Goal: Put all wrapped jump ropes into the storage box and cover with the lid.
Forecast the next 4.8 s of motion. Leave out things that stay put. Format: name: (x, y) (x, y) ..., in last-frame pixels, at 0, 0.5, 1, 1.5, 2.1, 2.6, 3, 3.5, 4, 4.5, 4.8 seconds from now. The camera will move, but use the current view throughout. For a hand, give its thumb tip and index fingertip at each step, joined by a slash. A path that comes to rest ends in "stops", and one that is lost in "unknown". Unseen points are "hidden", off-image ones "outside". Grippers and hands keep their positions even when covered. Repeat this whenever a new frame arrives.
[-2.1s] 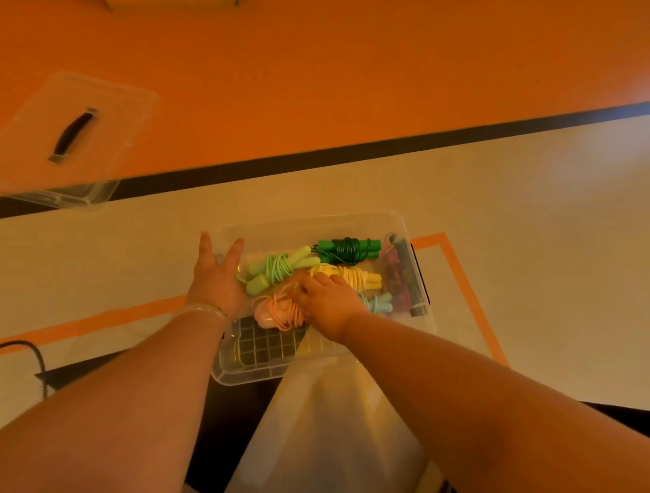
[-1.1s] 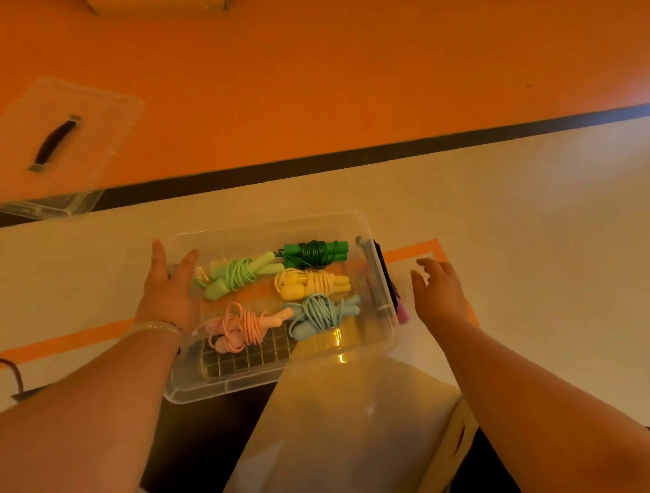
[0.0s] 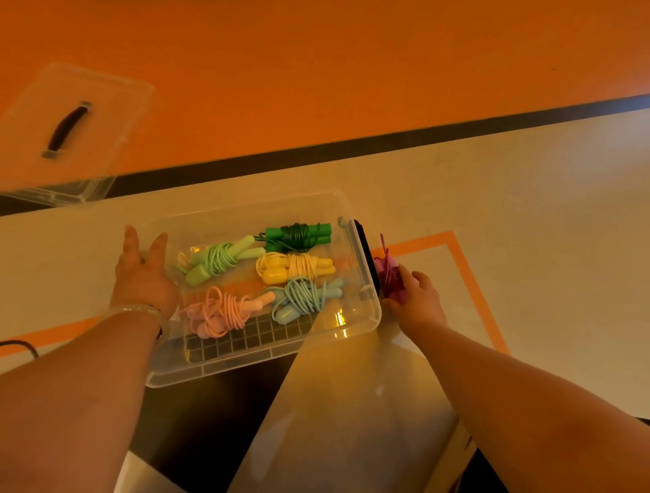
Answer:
clear plastic storage box: (261, 286) (262, 286) (265, 286) (276, 282) (278, 284) (279, 286) (279, 285) (276, 285) (212, 214) (93, 119) (113, 79)
magenta jump rope: (391, 278) (396, 274) (335, 214) (267, 328) (246, 311) (261, 336) (213, 197) stops
peach jump rope: (223, 311) (223, 311) (223, 311) (223, 311) (223, 311) (223, 311) (230, 295) (89, 143) stops
left hand: (152, 283)/(159, 235) (176, 276)/(166, 236) (170, 276)/(168, 228) (183, 291)/(186, 233) (168, 293)/(187, 231) (172, 290)/(188, 232) (172, 284)/(186, 226) (164, 290)/(181, 228) (74, 216)/(97, 138) outside outside
right hand: (386, 296)/(400, 263) (400, 292)/(412, 264) (342, 243)/(341, 189) (280, 319)/(241, 313) (277, 308)/(221, 295) (263, 338)/(228, 324) (271, 326)/(238, 301) (374, 266)/(355, 214) (338, 190)/(324, 131) (242, 84)/(217, 29) (242, 67)/(227, 10)

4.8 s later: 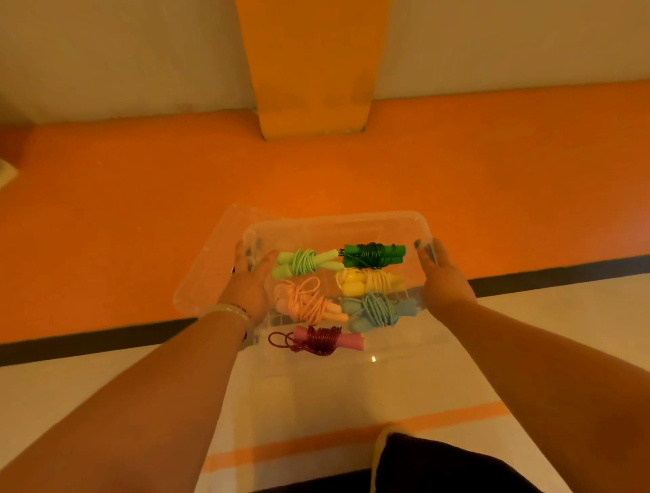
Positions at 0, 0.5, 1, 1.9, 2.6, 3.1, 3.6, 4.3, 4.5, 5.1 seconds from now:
clear plastic storage box: (342, 292) (367, 276) (359, 280) stops
clear lid with black handle: (234, 264) (234, 264) (234, 264) (234, 264) (242, 269) (245, 273) (203, 268) (295, 223) (342, 239) (360, 276)
left hand: (247, 292)/(275, 245) (300, 271)/(319, 235) (302, 280)/(313, 246) (237, 273)/(235, 249) (235, 271)/(240, 258) (241, 278)/(238, 275) (198, 270)/(188, 267) (284, 229)/(279, 213) (331, 237)/(330, 226) (327, 269)/(320, 245)
right hand: (436, 284)/(426, 238) (451, 277)/(441, 237) (425, 281)/(421, 246) (277, 264)/(260, 245) (271, 269)/(265, 253) (273, 269)/(265, 254) (272, 271)/(265, 254) (306, 234)/(310, 214) (359, 251)/(356, 234) (378, 277)/(368, 260)

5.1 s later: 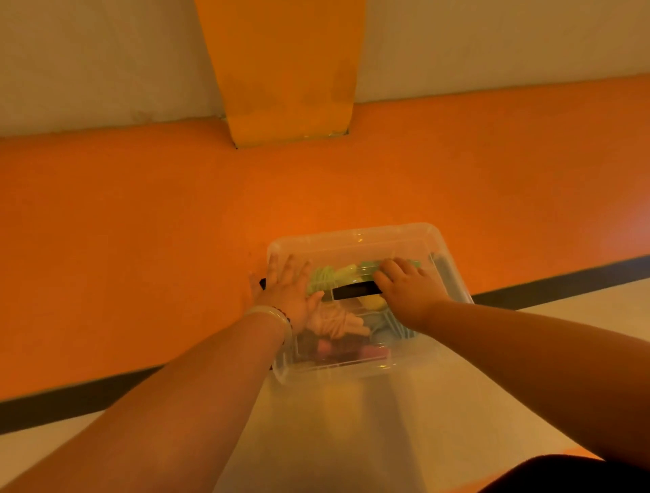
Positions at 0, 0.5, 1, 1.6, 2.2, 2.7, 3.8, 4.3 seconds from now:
clear plastic storage box: (368, 310) (368, 310) (368, 310) (368, 310) (368, 310) (308, 297) (295, 292) (297, 296)
clear lid with black handle: (364, 295) (366, 291) (359, 287) (358, 287) (361, 288) (307, 284) (296, 281) (297, 284)
left hand: (320, 289)/(309, 259) (300, 277)/(298, 248) (281, 273)/(244, 261) (280, 276)/(253, 250) (277, 277)/(257, 247) (224, 272)/(210, 250) (316, 275)/(307, 245) (284, 283)/(278, 251)
right hand: (388, 294)/(373, 274) (314, 285)/(314, 250) (303, 283)/(308, 249) (303, 284)/(307, 249) (306, 284)/(308, 250) (319, 289)/(318, 255) (373, 257)/(385, 230) (371, 258)/(374, 228)

